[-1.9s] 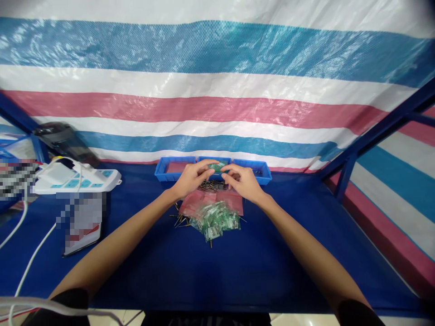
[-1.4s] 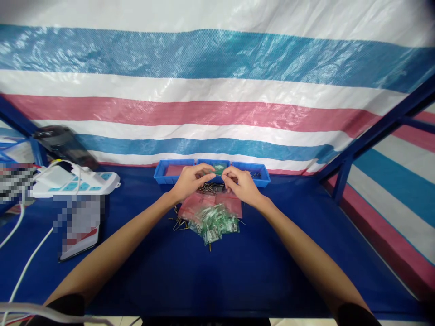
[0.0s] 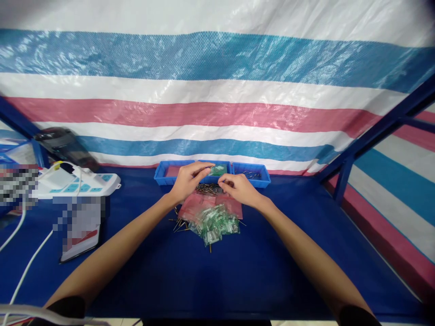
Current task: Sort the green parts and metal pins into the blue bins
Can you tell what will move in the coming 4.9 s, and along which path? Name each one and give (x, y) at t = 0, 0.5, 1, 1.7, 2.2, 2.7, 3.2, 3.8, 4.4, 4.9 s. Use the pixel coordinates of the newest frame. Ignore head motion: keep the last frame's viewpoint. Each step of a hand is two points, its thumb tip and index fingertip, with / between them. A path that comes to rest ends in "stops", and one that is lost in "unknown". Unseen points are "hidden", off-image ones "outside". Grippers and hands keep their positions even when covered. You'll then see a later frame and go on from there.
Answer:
left hand: (210, 169)/(214, 166) (215, 177)/(216, 164) (215, 178)/(213, 181) (210, 186)/(212, 186) (212, 190)/(214, 189) (210, 189)/(212, 188) (207, 188)/(208, 189) (207, 187)/(209, 187) (209, 189)/(212, 181) (205, 186)/(210, 178)
right hand: (220, 184)/(218, 187) (217, 183)/(215, 185) (220, 178)/(219, 183) (217, 190)/(216, 188) (217, 191)/(215, 190) (216, 192)/(214, 191) (218, 191)/(215, 190) (218, 191)/(214, 191) (219, 191)/(215, 187) (223, 181)/(222, 185)

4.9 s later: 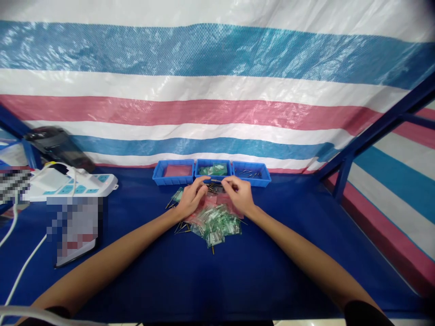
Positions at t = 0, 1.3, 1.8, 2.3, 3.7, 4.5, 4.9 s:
left hand: (205, 186)/(210, 178) (196, 237)/(199, 200) (199, 230)/(199, 197) (203, 221)/(205, 201) (216, 187)/(211, 187) stops
right hand: (224, 181)/(222, 185) (217, 244)/(214, 205) (214, 232)/(214, 197) (216, 212)/(217, 209) (220, 186)/(219, 187) (220, 187)/(220, 189) (218, 188)/(221, 192)

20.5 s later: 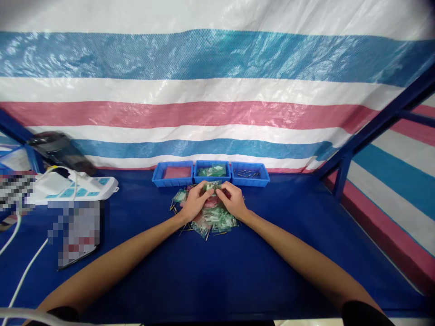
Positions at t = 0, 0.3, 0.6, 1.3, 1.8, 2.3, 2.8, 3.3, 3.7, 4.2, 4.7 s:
green part in clear bag: (213, 185) (213, 185) (213, 186) (213, 186) (213, 187) (213, 188) (213, 187) (213, 188) (213, 187) (213, 185) (215, 170)
right hand: (218, 190)/(219, 194) (217, 190)/(219, 195) (217, 190)/(218, 195) (217, 191)/(218, 194) (216, 192)/(218, 196) (216, 192)/(219, 197) (216, 191)/(219, 197) (216, 192)/(220, 198) (216, 191)/(219, 197) (217, 187)/(220, 193) (223, 177)/(220, 178)

